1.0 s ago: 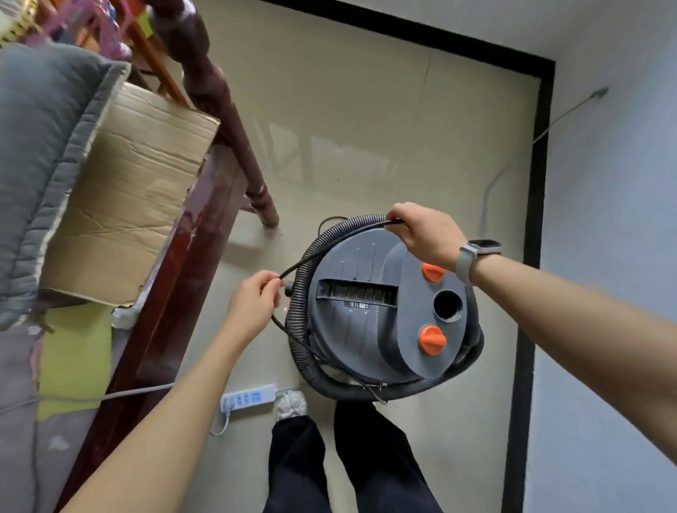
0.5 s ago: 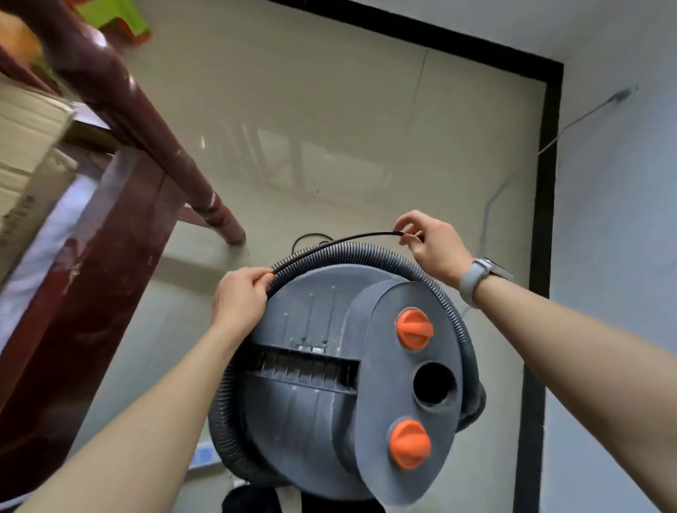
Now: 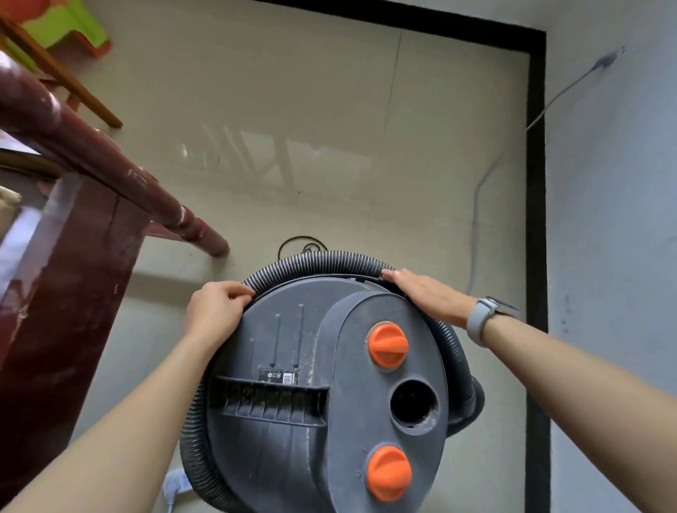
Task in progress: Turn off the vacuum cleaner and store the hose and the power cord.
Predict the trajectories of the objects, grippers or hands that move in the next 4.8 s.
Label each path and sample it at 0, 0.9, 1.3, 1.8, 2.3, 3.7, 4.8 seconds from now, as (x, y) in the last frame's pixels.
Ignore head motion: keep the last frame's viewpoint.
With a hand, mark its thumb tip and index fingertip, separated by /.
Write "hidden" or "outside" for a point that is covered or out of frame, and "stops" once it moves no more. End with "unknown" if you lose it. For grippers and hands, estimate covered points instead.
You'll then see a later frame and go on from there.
grey vacuum cleaner with orange knobs: (328, 391) (332, 384) (333, 348) (352, 238) (359, 153) (251, 2) outside
black power cord: (330, 276) (330, 278) (321, 242) hidden hidden hidden hidden
left hand: (247, 294)/(252, 292) (287, 417)/(279, 368) (303, 375)/(281, 341) (359, 233)/(325, 236) (390, 125)/(354, 64) outside outside
right hand: (391, 274)/(379, 272) (321, 436)/(339, 353) (336, 368)/(330, 294) (396, 240)/(403, 192) (406, 145)/(398, 87) outside outside

